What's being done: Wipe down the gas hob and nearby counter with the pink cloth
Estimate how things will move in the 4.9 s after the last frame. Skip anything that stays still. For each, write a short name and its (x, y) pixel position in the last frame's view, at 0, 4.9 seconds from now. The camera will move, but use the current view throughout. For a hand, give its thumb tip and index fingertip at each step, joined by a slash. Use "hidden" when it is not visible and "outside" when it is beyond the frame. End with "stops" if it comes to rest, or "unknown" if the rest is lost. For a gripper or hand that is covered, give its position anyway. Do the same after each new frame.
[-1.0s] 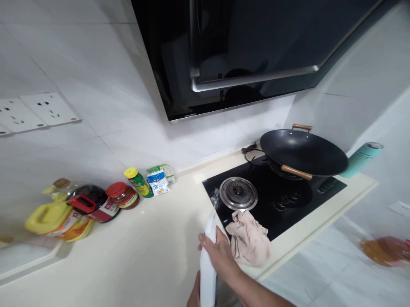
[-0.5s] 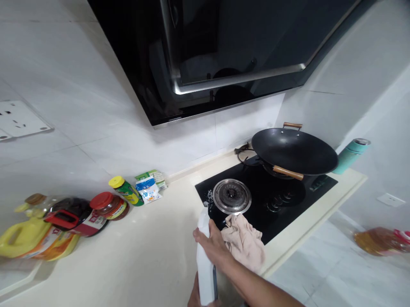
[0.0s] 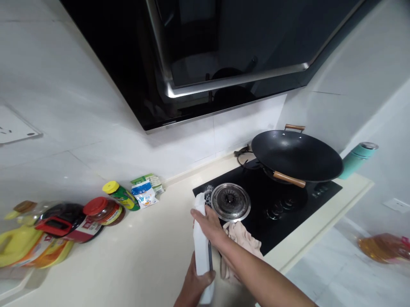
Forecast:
white spray bottle: (202, 252) (80, 289)
left hand: (215, 271)/(206, 253) (140, 302)/(128, 296)
right hand: (191, 210)/(196, 215) (253, 244)/(250, 237)

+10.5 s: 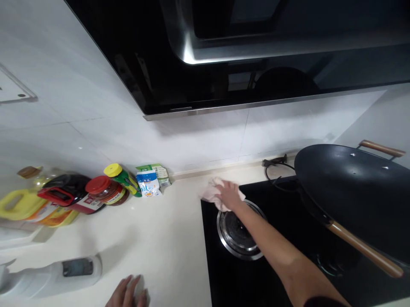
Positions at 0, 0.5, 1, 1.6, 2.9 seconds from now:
pink cloth: (218, 193) (245, 189) (205, 222) (217, 261) (267, 266)
right hand: (216, 195)/(216, 187) (237, 192)/(239, 184) (194, 241)/(195, 219) (209, 286)/(209, 258) (277, 277)/(256, 261)

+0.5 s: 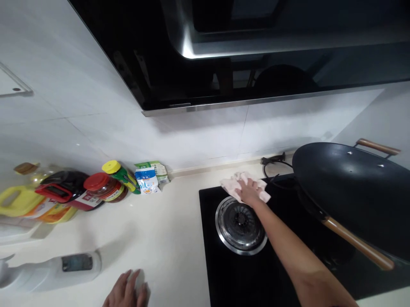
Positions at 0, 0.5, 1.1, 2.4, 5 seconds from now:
pink cloth: (243, 186) (204, 219) (216, 256) (265, 261) (226, 190)
right hand: (236, 189)/(238, 182) (193, 237)/(194, 215) (207, 280)/(208, 253) (274, 271)/(254, 256) (221, 201)/(224, 206)

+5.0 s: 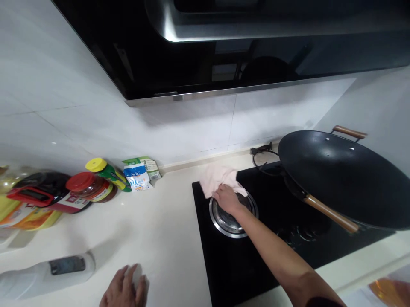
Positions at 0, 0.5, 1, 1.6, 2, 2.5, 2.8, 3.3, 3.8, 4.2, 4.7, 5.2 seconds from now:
pink cloth: (218, 182) (207, 239) (203, 236) (223, 263) (255, 242) (265, 215) (264, 220) (260, 192) (244, 180) (240, 180) (205, 192) (215, 256)
right hand: (214, 192)/(216, 196) (215, 239)/(223, 243) (194, 228)/(206, 208) (223, 248)/(219, 234) (254, 221)/(248, 217) (256, 229)/(252, 220) (256, 231)/(250, 225) (251, 199)/(247, 199) (239, 191)/(236, 191) (231, 185)/(235, 185) (208, 193)/(211, 194) (211, 235)/(214, 238)

